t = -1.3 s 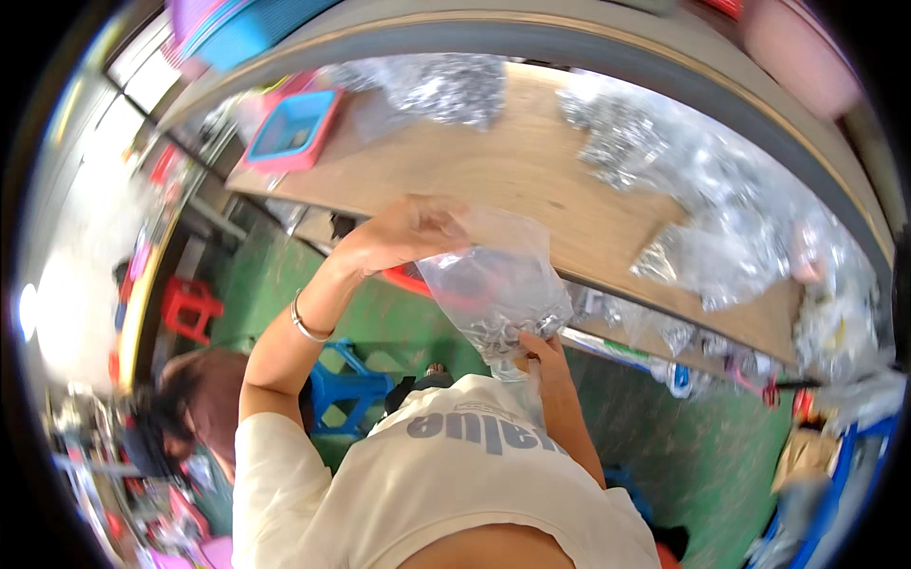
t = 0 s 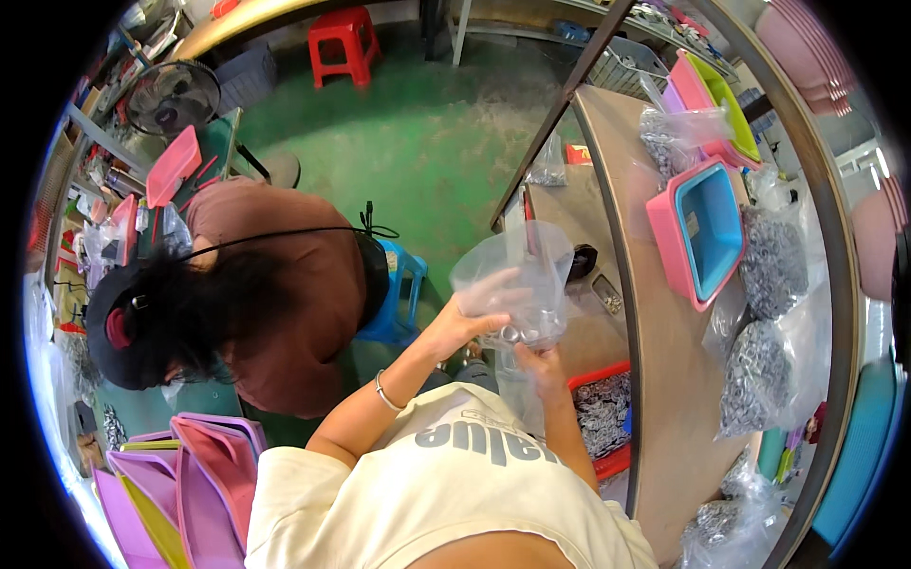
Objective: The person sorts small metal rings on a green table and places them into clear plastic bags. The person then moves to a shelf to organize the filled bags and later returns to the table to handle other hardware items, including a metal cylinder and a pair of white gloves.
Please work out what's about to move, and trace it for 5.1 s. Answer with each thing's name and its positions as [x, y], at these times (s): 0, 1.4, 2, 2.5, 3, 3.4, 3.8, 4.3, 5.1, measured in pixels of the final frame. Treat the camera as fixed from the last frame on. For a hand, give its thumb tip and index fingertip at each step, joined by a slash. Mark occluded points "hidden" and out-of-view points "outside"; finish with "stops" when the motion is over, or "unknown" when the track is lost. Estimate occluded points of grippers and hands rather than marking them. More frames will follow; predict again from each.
clear plastic bag of metal rings: [515, 289] [603, 473] outside outside outside outside stops
empty clear plastic bag: [521, 393] [538, 522] outside outside outside outside outside outside outside
left hand: [510, 318]/[517, 276] [613, 501]/[641, 501] outside outside outside outside outside outside outside
right hand: [519, 341]/[519, 324] [593, 507]/[578, 504] outside outside outside outside outside outside outside

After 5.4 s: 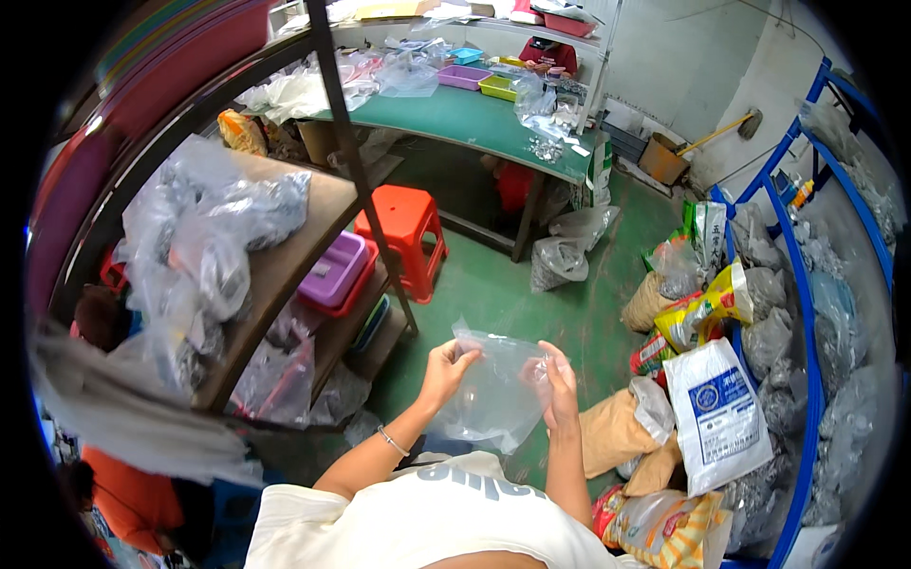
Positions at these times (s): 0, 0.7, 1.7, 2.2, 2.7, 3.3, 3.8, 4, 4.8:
empty clear plastic bag: [494, 390] [486, 204] [496, 129] [496, 129] [496, 129] [496, 129] hidden hidden hidden
short shiny metal cylinder: hidden hidden [558, 152] [513, 136] [476, 245] [420, 543] [251, 567] [196, 510] [152, 315]
left hand: [474, 346]/[476, 349] [443, 182]/[452, 187] [486, 145]/[471, 139] [516, 137]/[508, 131] [486, 242]/[468, 242] [427, 535]/[412, 548] [260, 568]/[243, 567] [214, 549]/[203, 543] [170, 442]/[169, 432]
right hand: [550, 359]/[543, 347] [569, 191]/[568, 192] [562, 152]/[560, 152] [517, 139]/[513, 139] [480, 242]/[479, 245] [409, 533]/[420, 535] [247, 560]/[252, 565] [197, 510]/[197, 511] [149, 320]/[154, 311]

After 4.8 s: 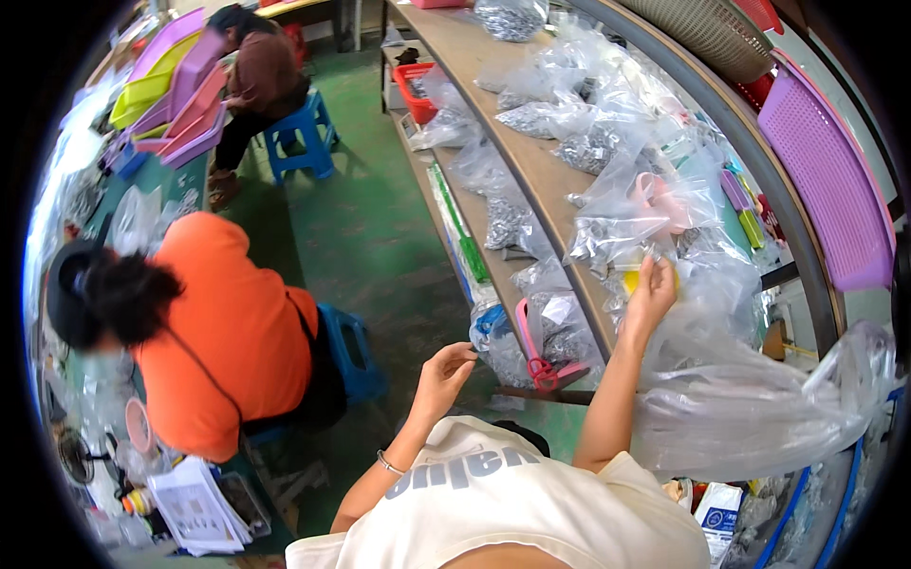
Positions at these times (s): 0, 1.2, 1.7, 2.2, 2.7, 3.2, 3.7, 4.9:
clear plastic bag of metal rings: [609, 232] [609, 238] [609, 231] [611, 226] [610, 230] [615, 226] [620, 212] [630, 199]
short shiny metal cylinder: [651, 257] [643, 220] [639, 213] [643, 203] hidden hidden hidden [612, 282]
left hand: [470, 365]/[471, 349] [613, 194]/[610, 199] [609, 181]/[606, 187] [613, 179]/[610, 185] [621, 193]/[619, 193] [619, 183]/[618, 185] [642, 172]/[639, 174] [612, 217]/[612, 178]
right hand: [645, 258]/[649, 253] [643, 230]/[650, 224] [635, 225]/[641, 218] [641, 208]/[644, 207] [620, 233]/[626, 237] [659, 215]/[695, 201] [655, 216]/[654, 222] [603, 279]/[618, 278]

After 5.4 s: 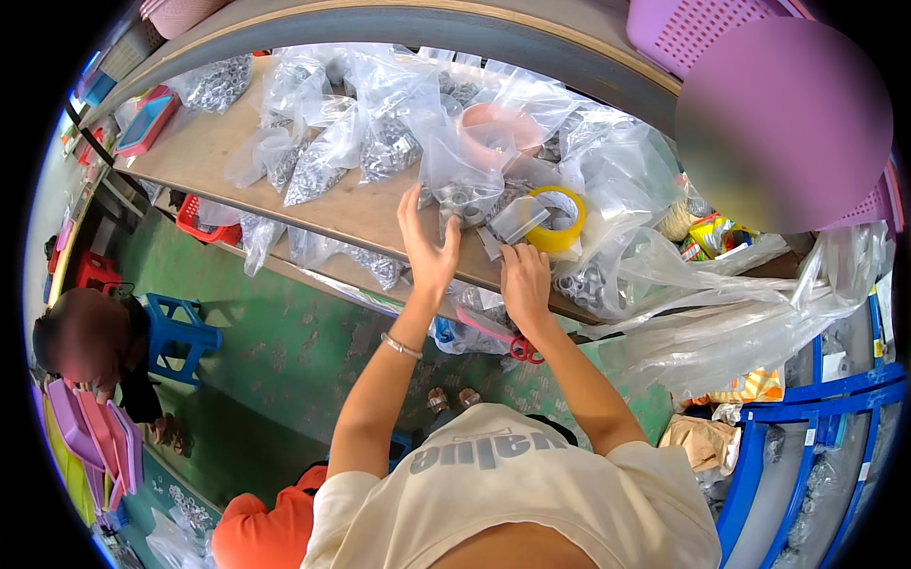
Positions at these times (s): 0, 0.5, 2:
left hand: [453, 219]/[418, 188] [487, 382]/[503, 364] outside
right hand: [506, 265]/[506, 248] [475, 396]/[470, 388] outside

